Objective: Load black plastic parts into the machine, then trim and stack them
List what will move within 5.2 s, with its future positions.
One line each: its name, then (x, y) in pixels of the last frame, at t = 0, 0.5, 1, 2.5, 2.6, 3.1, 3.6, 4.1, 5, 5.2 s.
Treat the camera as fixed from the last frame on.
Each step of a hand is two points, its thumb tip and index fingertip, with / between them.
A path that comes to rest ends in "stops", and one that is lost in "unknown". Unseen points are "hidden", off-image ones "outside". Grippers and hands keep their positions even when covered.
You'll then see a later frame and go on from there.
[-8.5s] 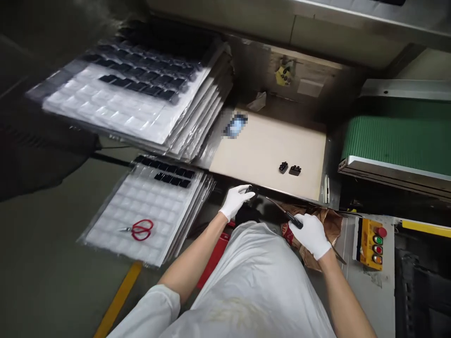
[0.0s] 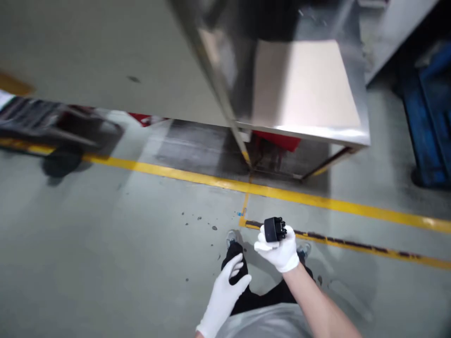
black plastic part: (274, 229) outside outside outside outside outside outside outside outside outside
red plastic stool: hidden (114, 105) (114, 105) (125, 78) (127, 75) (128, 107) stops
left hand: (245, 272)/(241, 254) outside outside outside outside unknown
right hand: (283, 224)/(278, 232) outside outside outside outside (11, 5)/(16, 7) outside outside outside outside

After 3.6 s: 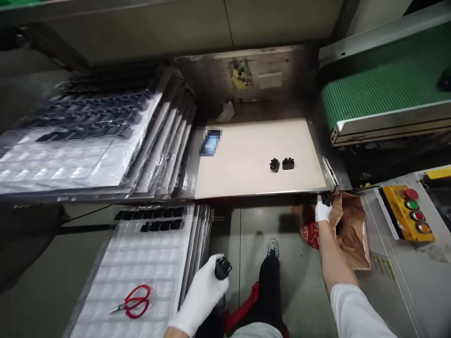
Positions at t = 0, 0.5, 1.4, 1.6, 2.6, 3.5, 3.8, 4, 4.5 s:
black plastic part: (223, 269) (239, 238) (211, 223) (208, 210) (267, 131) (292, 123) (291, 121) (281, 123) (268, 95)
black air blow gun: (326, 199) (295, 254) (279, 229) (278, 221) (345, 180) (325, 180) (338, 176) (350, 169) (336, 172)
left hand: (222, 272)/(225, 258) (235, 250)/(239, 239) (208, 227)/(219, 231) (209, 220)/(217, 219) (249, 115)/(280, 117) (298, 105)/(304, 123) (298, 101)/(301, 121) (286, 103)/(288, 124) (263, 89)/(273, 95)
right hand: (322, 192)/(321, 192) (289, 260)/(302, 265) (270, 237)/(281, 241) (267, 228)/(281, 234) (325, 181)/(326, 183) (317, 176)/(319, 191) (319, 171)/(320, 178) (334, 164)/(333, 166) (322, 168)/(323, 170)

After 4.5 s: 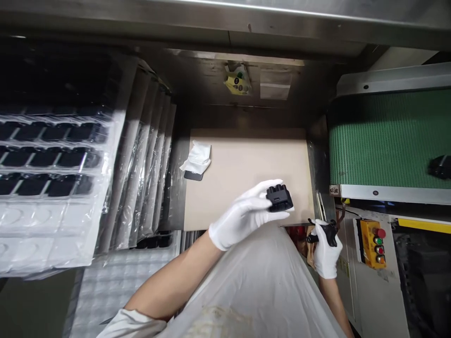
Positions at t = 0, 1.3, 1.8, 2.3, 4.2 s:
black plastic part: (280, 198) (257, 212) (236, 216) (232, 267) hidden
black air blow gun: (328, 233) (320, 245) (306, 253) (298, 257) (289, 260)
left hand: (276, 202)/(284, 183) (267, 225)/(263, 196) (240, 213)/(232, 207) (218, 272)/(220, 276) (132, 260)/(135, 253)
right hand: (317, 227)/(316, 222) (308, 237)/(309, 232) (293, 244)/(297, 239) (286, 253)/(288, 243) (281, 258)/(289, 255)

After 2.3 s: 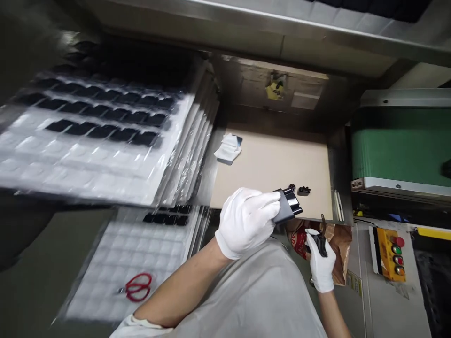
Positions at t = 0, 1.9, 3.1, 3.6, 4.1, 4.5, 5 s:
black air blow gun: (320, 243) (307, 249) hidden hidden hidden hidden hidden
white wiping cloth: (228, 147) (228, 147) (229, 144) (229, 107) stops
small black plastic piece: (290, 189) (290, 189) (290, 189) (290, 189) (290, 189) (289, 199) (292, 201)
small black plastic piece: (304, 191) (304, 191) (304, 191) (304, 191) (304, 191) (299, 195) (303, 200)
left hand: (271, 212)/(278, 209) (156, 228)/(158, 223) (242, 146)/(234, 147) (250, 135)/(239, 127) (291, 195)/(285, 182) (287, 201)/(289, 199) (308, 179)/(303, 172)
right hand: (308, 237)/(308, 231) (299, 246)/(307, 246) (325, 249)/(329, 249) (301, 254)/(299, 259) unknown

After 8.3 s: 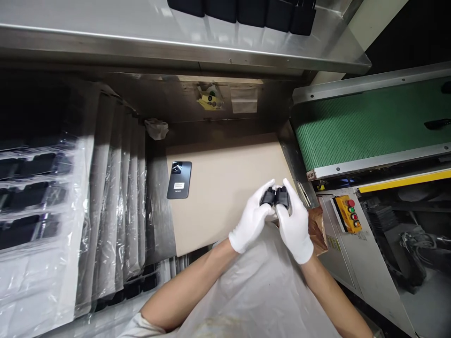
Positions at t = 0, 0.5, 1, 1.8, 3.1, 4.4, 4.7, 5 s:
black plastic part: (282, 197) (304, 213) (300, 218) (304, 223) (274, 182) hidden hidden hidden
black plastic part: (268, 197) (278, 214) (274, 217) (278, 220) (246, 199) (259, 211) (263, 213) (264, 222)
cream utility knife: (304, 194) (304, 194) (304, 194) (304, 194) (304, 194) (316, 209) (367, 234) (353, 250)
left hand: (273, 210)/(276, 182) (287, 224)/(285, 184) (288, 227)/(277, 198) (286, 218)/(287, 204) (260, 206)/(248, 181) (264, 212)/(263, 195) (271, 213)/(269, 198) (274, 217)/(269, 209)
right hand: (280, 205)/(282, 180) (298, 213)/(311, 184) (294, 222)/(310, 191) (305, 224)/(318, 200) (273, 179)/(270, 175) (316, 207)/(307, 203) (358, 225)/(339, 232) (314, 236)/(297, 226)

